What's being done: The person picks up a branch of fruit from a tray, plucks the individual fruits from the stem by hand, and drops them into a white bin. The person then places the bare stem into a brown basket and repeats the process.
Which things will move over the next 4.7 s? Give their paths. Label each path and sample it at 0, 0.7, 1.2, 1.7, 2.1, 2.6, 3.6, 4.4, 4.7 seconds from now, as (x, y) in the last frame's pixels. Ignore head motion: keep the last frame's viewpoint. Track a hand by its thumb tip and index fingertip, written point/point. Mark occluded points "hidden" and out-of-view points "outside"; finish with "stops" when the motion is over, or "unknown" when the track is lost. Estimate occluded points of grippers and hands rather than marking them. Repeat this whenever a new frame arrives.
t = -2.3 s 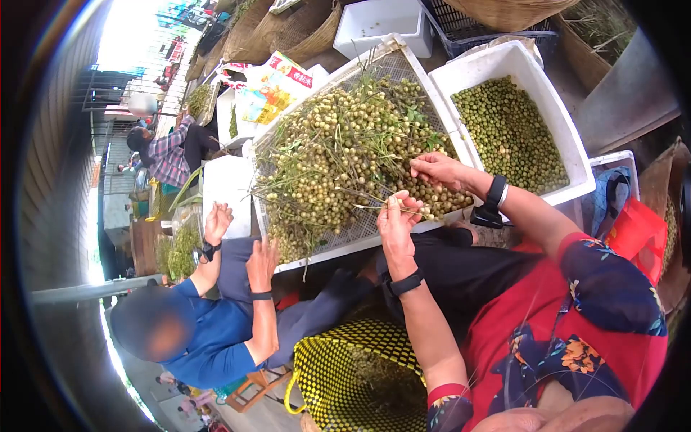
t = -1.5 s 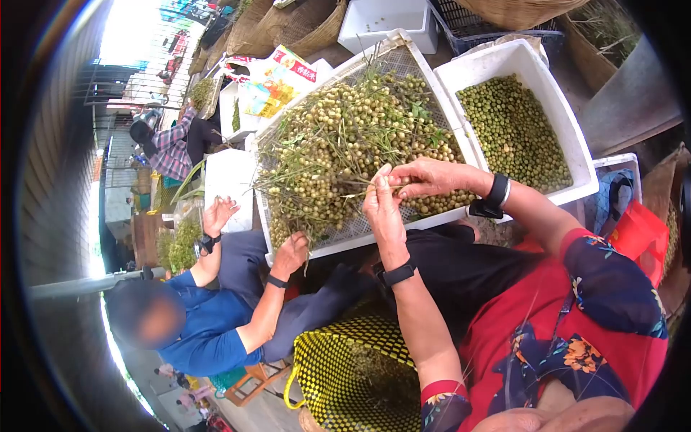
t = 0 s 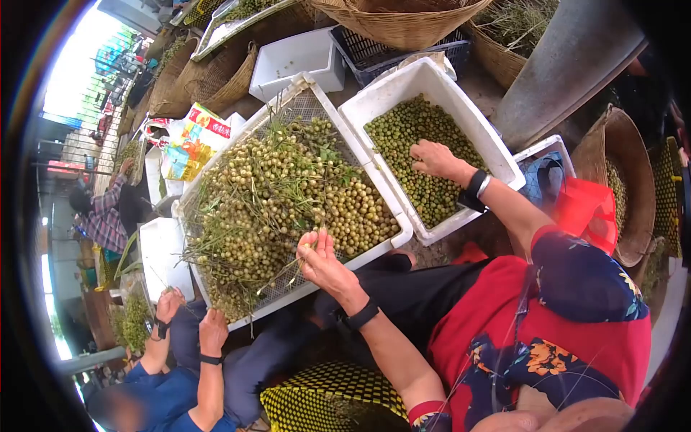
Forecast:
thin branch with pale round fruits: (292, 266) (304, 253) (306, 249) (323, 235) (344, 233) (315, 242) (317, 252) (304, 248) (300, 251)
left hand: (300, 246)/(311, 234) (317, 236)/(326, 228) (323, 235)/(332, 228) (339, 223)/(344, 221) (367, 219)/(366, 216) (327, 231)/(338, 221) (275, 248)/(297, 253) (290, 244)/(299, 240) (273, 248)/(283, 245)
right hand: (411, 162)/(414, 158) (423, 173)/(419, 170) (422, 210)/(421, 201) (420, 209)/(424, 204) (410, 187)/(416, 192) (359, 231)/(353, 222) (334, 209)/(325, 236) (308, 245)/(312, 241) (320, 241)/(320, 238)

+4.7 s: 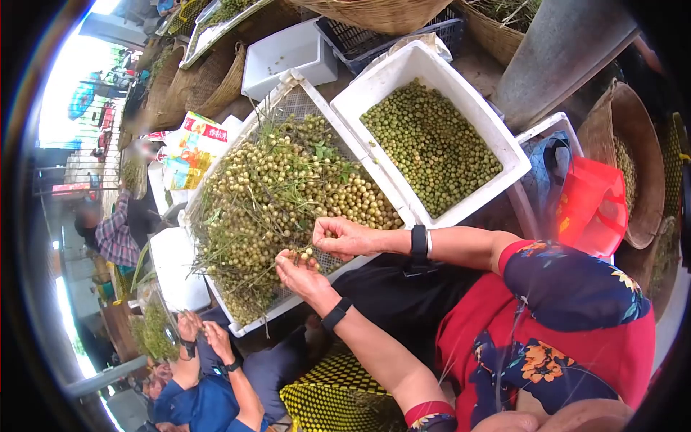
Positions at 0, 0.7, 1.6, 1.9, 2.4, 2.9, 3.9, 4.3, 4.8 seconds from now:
thin branch with pale round fruits: (302, 257) (293, 257) (281, 285) (284, 304) (323, 345) hidden hidden hidden hidden
small green fruit with stalk: hidden hidden hidden hidden hidden (431, 143) (420, 164) (410, 193) (411, 183)
left hand: (276, 255)/(286, 251) (269, 273)/(277, 261) (285, 273)/(290, 267) (281, 298)/(292, 284) (340, 343)/(340, 341) (362, 335)/(360, 335) (396, 184)/(404, 178) (414, 186)/(420, 186) (405, 186)/(412, 179)
right hand: (320, 246)/(320, 243) (320, 259)/(311, 248) (314, 251)/(317, 251) (313, 271)/(320, 270) (404, 151)/(396, 148) (439, 145)/(437, 145) (423, 165)/(420, 162) (419, 194)/(409, 191) (419, 183)/(404, 173)

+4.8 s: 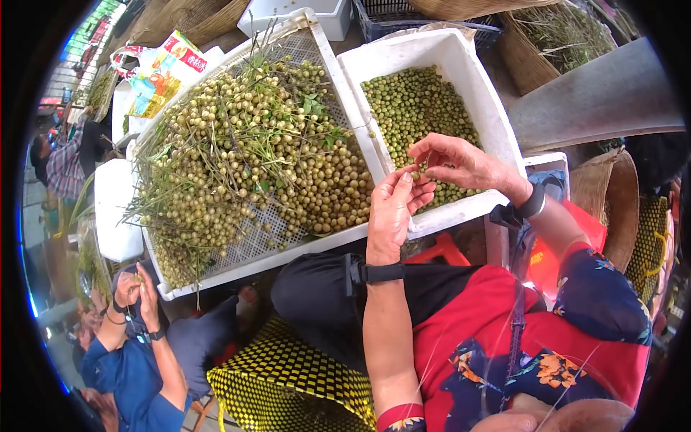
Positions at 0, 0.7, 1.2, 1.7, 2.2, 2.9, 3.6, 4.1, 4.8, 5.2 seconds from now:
small green fruit with stalk: (417, 173) (426, 183) (408, 168) (386, 178) hidden hidden hidden hidden hidden hidden
left hand: (408, 174)/(416, 168) (425, 183)/(433, 178) (405, 171)/(407, 159) (372, 173)/(386, 169) (373, 173)/(386, 172) (381, 173)/(394, 176) (381, 169)/(393, 171) (382, 169)/(393, 170) (388, 172)/(408, 176) (368, 191)/(365, 192)
right hand: (429, 176)/(415, 159) (436, 172)/(436, 168) (413, 174)/(408, 183) (440, 209)/(442, 204) (413, 146)/(412, 143) (474, 192)/(461, 190) (429, 127)/(431, 123) (451, 162)/(450, 158) (415, 160)/(412, 158) (375, 128)/(368, 125)

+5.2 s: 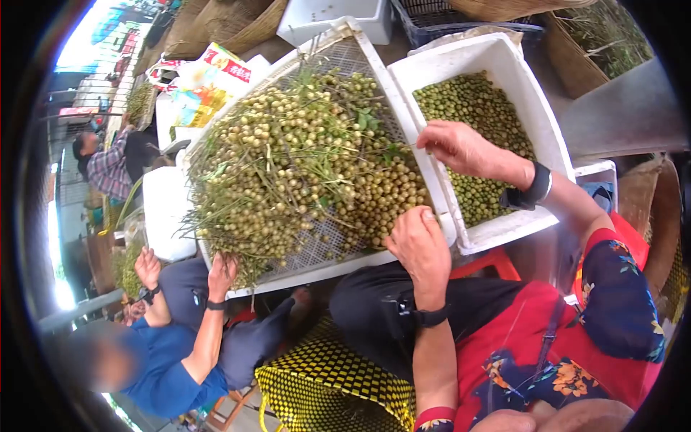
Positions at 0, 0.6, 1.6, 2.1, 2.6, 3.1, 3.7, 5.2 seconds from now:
short fruit sprig: hidden hidden hidden hidden (306, 249) (351, 229) (353, 219) hidden
left hand: (426, 213)/(424, 213) (398, 293)/(406, 286) (369, 357)/(377, 349) (353, 348)/(361, 340) (353, 229)/(351, 231) (342, 221)/(356, 204) (350, 213)/(353, 194) (323, 234)/(332, 218)
right hand: (433, 149)/(426, 146) (357, 203)/(360, 197) (287, 199)/(275, 192) (366, 232)/(353, 226) (341, 272)/(309, 276) (366, 188)/(362, 188) (363, 243)/(356, 233) (370, 206)/(371, 215)

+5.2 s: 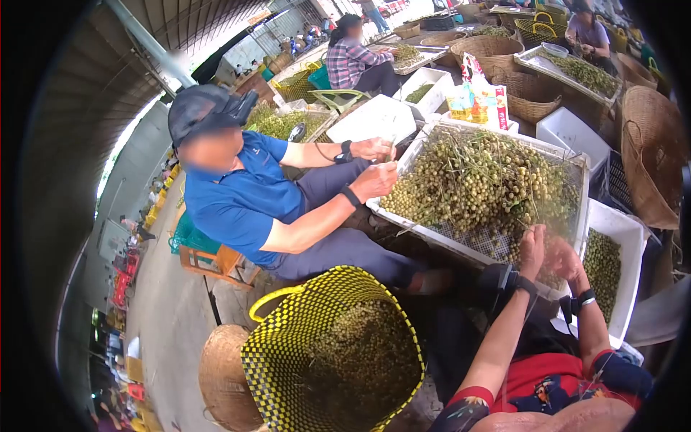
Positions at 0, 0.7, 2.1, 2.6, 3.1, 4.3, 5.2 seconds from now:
leafy green stem: hidden hidden (552, 223) (547, 223) (540, 208) hidden hidden
left hand: (538, 225)/(541, 225) (529, 223)/(538, 227) (543, 244)/(550, 247) (545, 250)/(542, 256) (533, 210)/(535, 208) (446, 279)/(436, 273) (462, 200)/(434, 192)
right hand: (558, 237)/(554, 242) (562, 228)/(559, 232) (560, 236)/(557, 229) (558, 227)/(552, 236) (540, 227)/(536, 228) (570, 245)/(565, 238) (437, 168)/(431, 151)

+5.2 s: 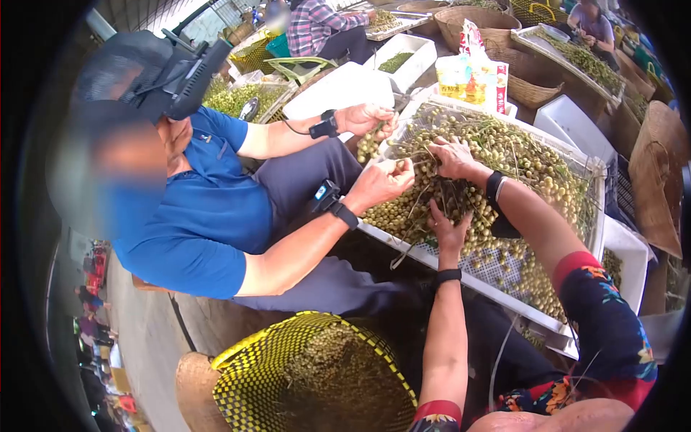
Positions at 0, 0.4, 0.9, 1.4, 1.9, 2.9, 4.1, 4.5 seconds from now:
heap of fruit branches: (475, 173) (495, 160) (499, 168) (486, 169) (493, 163) (491, 184) stops
left hand: (471, 215)/(432, 201) (529, 201)/(516, 169) (528, 205)/(518, 172) (468, 262)/(466, 259) (468, 263)/(467, 260) (397, 209)/(383, 204) (572, 281)/(576, 269) (525, 266)/(525, 256)
right hand: (439, 168)/(430, 144) (531, 137)/(533, 122) (543, 138)/(555, 109) (437, 208)/(418, 199) (432, 175)/(417, 170) (542, 269)/(532, 255) (577, 304)/(580, 289) (541, 283)/(544, 273)

